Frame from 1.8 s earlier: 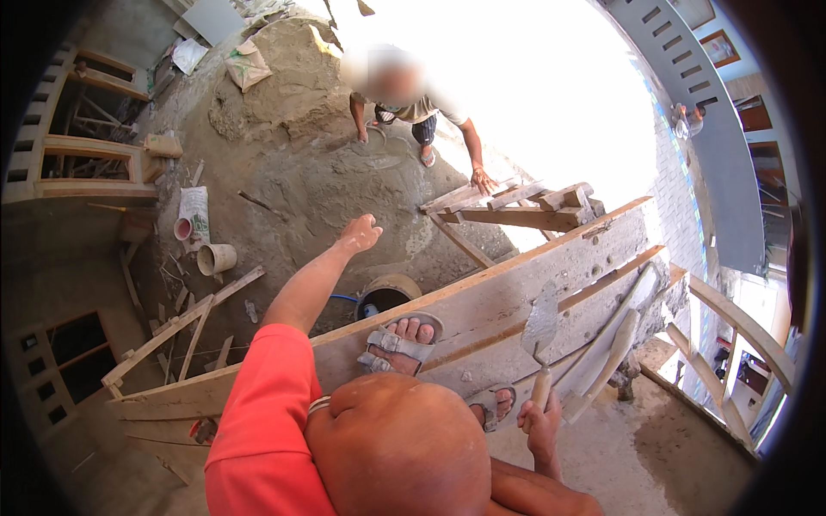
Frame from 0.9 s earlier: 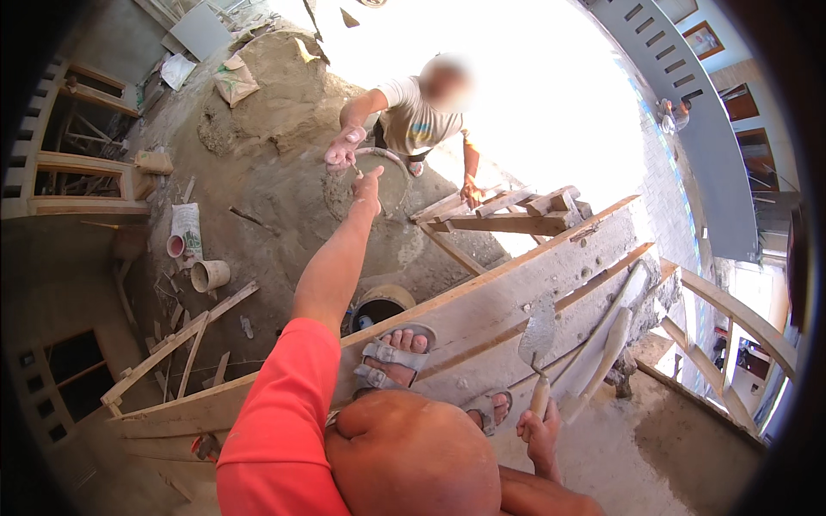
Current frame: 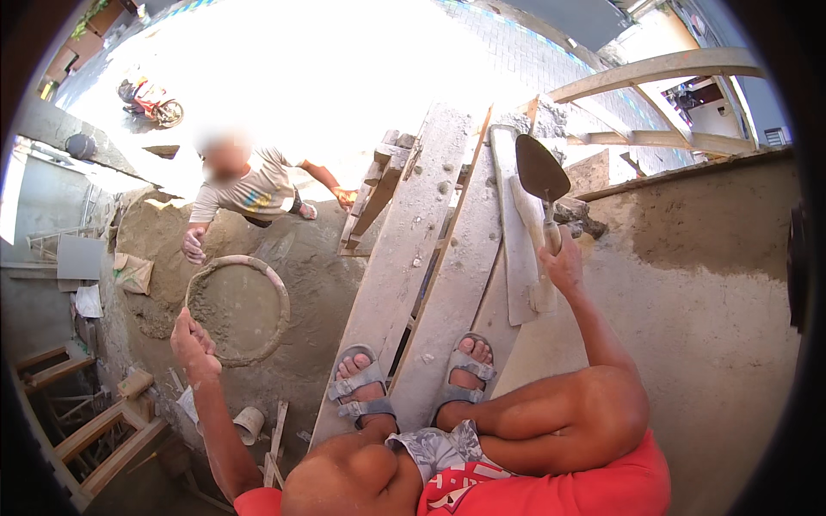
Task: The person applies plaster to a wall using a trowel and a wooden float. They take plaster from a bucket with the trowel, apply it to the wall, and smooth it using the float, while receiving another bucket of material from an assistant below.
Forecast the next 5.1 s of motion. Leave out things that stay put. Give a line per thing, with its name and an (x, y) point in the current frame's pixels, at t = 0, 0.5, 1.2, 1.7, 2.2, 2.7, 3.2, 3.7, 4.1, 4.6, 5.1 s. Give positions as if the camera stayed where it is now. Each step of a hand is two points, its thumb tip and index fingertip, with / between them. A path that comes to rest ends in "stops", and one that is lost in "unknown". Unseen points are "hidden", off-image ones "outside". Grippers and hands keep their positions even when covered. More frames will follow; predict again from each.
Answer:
bucket of wet plaster with wire handle: (237, 310) (286, 301) (546, 182) (554, 171) (524, 164) (512, 167) stops
metal trowel with wooden handle: (547, 197) (526, 204) (453, 292) (498, 315) (590, 275) (612, 212) (549, 204) (549, 189) (596, 206) (538, 215) (541, 210)
long wooden plastering float: (524, 226) (524, 226) (487, 303) (464, 296) stops
left hand: (180, 311)/(187, 331) (182, 305)/(191, 339) (570, 54)/(561, 85) (585, 124)/(576, 141) (580, 143)/(566, 155) (548, 121)/(540, 121) (434, 129)/(413, 124) (412, 141)/(399, 139) (363, 238)/(350, 237) (377, 267)/(367, 263) (372, 269)/(361, 261)
right hand: (533, 246)/(545, 231) (519, 267)/(531, 253) (493, 319)/(494, 307) (510, 368)/(516, 352) (611, 313)/(613, 308) (632, 217)/(640, 223) (572, 215)/(577, 214) (577, 206)/(579, 203) (624, 217)/(628, 216) (561, 240)/(569, 229) (558, 240)/(568, 231)

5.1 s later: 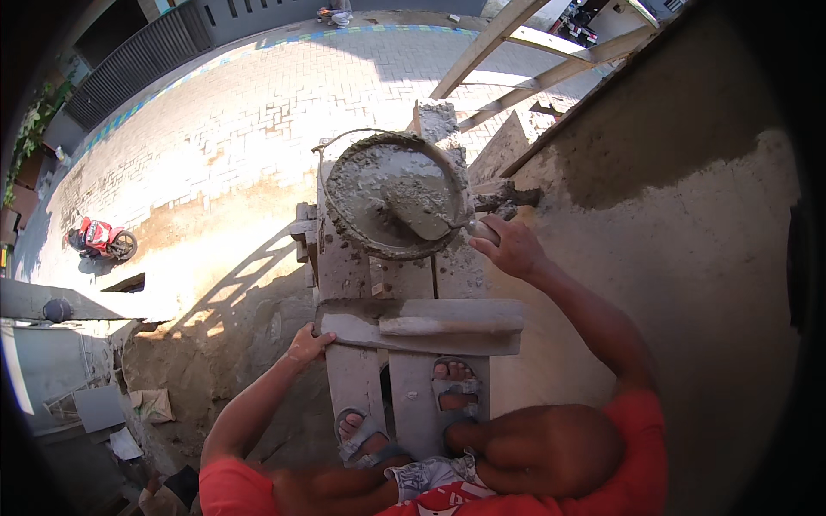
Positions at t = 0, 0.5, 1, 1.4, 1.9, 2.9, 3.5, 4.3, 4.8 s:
metal trowel with wooden handle: (445, 222) (528, 239) (541, 223) (455, 214) (442, 224) (689, 208) (473, 195) (464, 211) (582, 200)
right hand: (474, 243)/(483, 226) (562, 264)/(560, 263) (582, 247)/(584, 230) (484, 219)/(479, 205) (473, 244)/(474, 222) (683, 237)/(682, 234) (500, 204)/(491, 192) (500, 240)/(503, 211) (610, 206)/(611, 210)

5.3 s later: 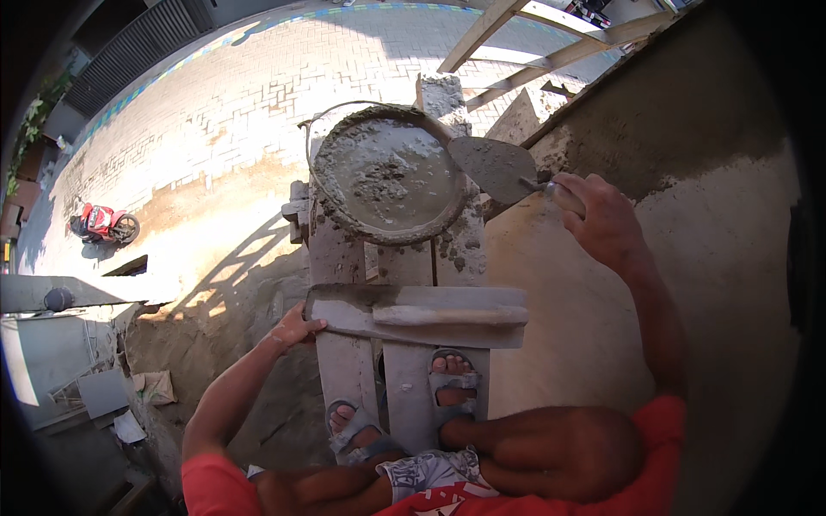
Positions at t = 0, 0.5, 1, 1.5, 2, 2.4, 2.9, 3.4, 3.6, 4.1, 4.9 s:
metal trowel with wooden handle: (527, 182) (444, 196) (449, 185) (476, 177) (691, 163) (496, 172) (436, 190) (461, 176) (516, 173) (630, 155) (420, 184)
right hand: (570, 205)/(564, 174) (475, 203)/(470, 184) (483, 213)/(484, 186) (514, 212)/(520, 178) (688, 188)/(690, 179) (549, 199)/(539, 168) (478, 206)/(469, 177) (504, 208)/(504, 173) (552, 200)/(552, 172) (632, 176)/(633, 162) (457, 193)/(455, 179)

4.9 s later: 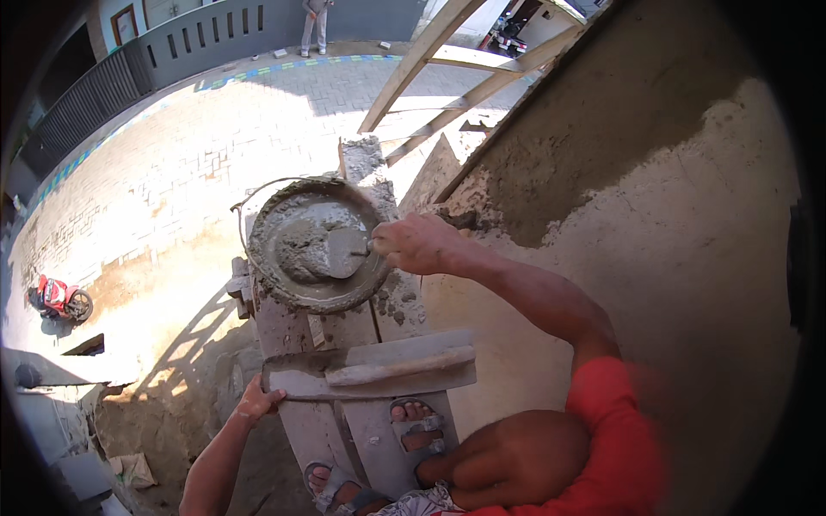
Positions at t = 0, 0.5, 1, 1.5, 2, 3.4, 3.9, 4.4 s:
metal trowel with wooden handle: (360, 252) (397, 239) (636, 205) (642, 227) (423, 224) (715, 78) (492, 209) (372, 255)
right hand: (394, 256)/(392, 242) (440, 262)/(440, 233) (706, 273)/(688, 217) (675, 255)/(671, 227) (459, 232)/(444, 216) (727, 103)/(721, 101) (537, 225)/(525, 193) (401, 255)/(390, 240)

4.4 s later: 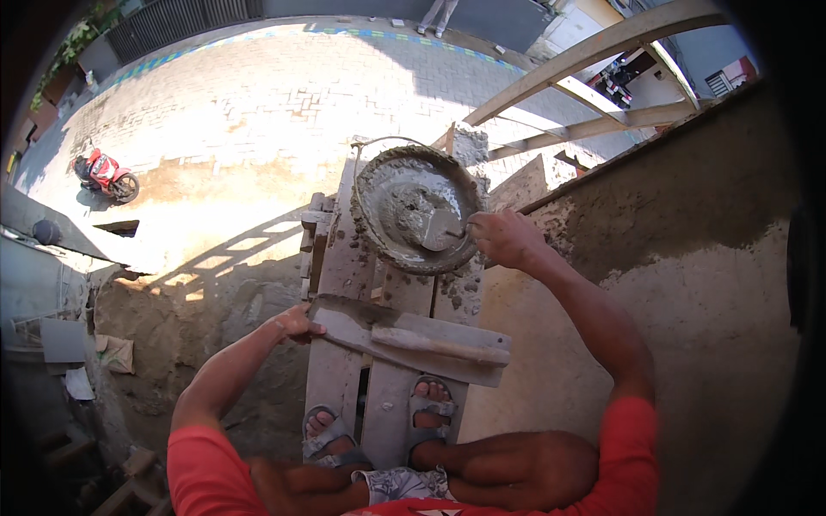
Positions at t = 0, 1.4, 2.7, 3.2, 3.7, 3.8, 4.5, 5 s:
long wooden plastering float: (409, 339) (409, 339) (409, 339) (408, 339) (513, 352) (540, 360) (553, 322) (566, 329)
left hand: (326, 330)/(319, 319) (323, 326)/(319, 313) (318, 326)/(309, 315) (317, 328)/(309, 318) (318, 326)/(308, 308) (348, 334)/(344, 310) (513, 366)/(510, 352) (503, 363)/(498, 352)

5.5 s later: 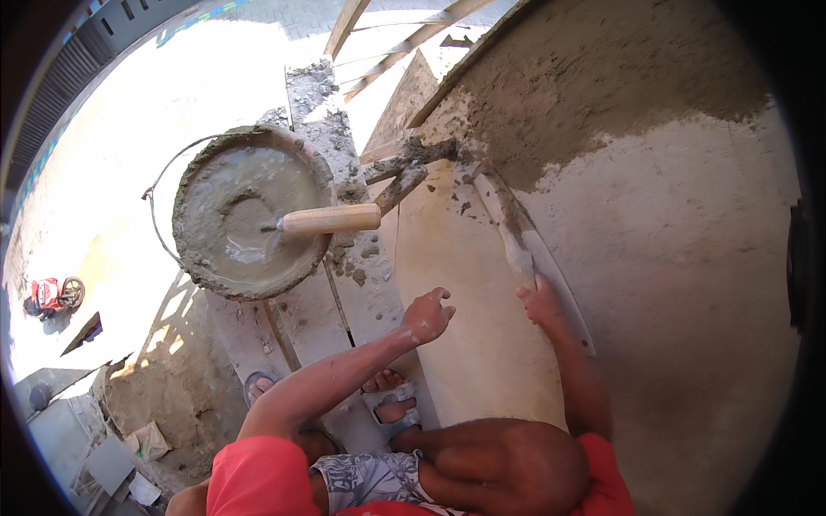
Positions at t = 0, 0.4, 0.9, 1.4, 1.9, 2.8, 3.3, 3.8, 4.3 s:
long wooden plastering float: (525, 255) (549, 226) (532, 216) (539, 245) (584, 225) (524, 253) (503, 205) (511, 216) (502, 180)
left hand: (454, 309)/(446, 296) (465, 311)/(459, 298) (471, 308)/(464, 295) (469, 304)/(461, 293) (483, 298)/(475, 287) (457, 305)/(450, 294) (444, 295)/(434, 285) (432, 297)/(423, 288) (439, 303)/(430, 293)
right hand: (519, 283)/(527, 277) (532, 268)/(538, 262) (520, 247)/(524, 246) (528, 270)/(536, 267) (567, 272)/(566, 272) (517, 279)/(524, 275) (489, 221)/(497, 222) (501, 238)/(506, 239) (490, 197)/(494, 200)

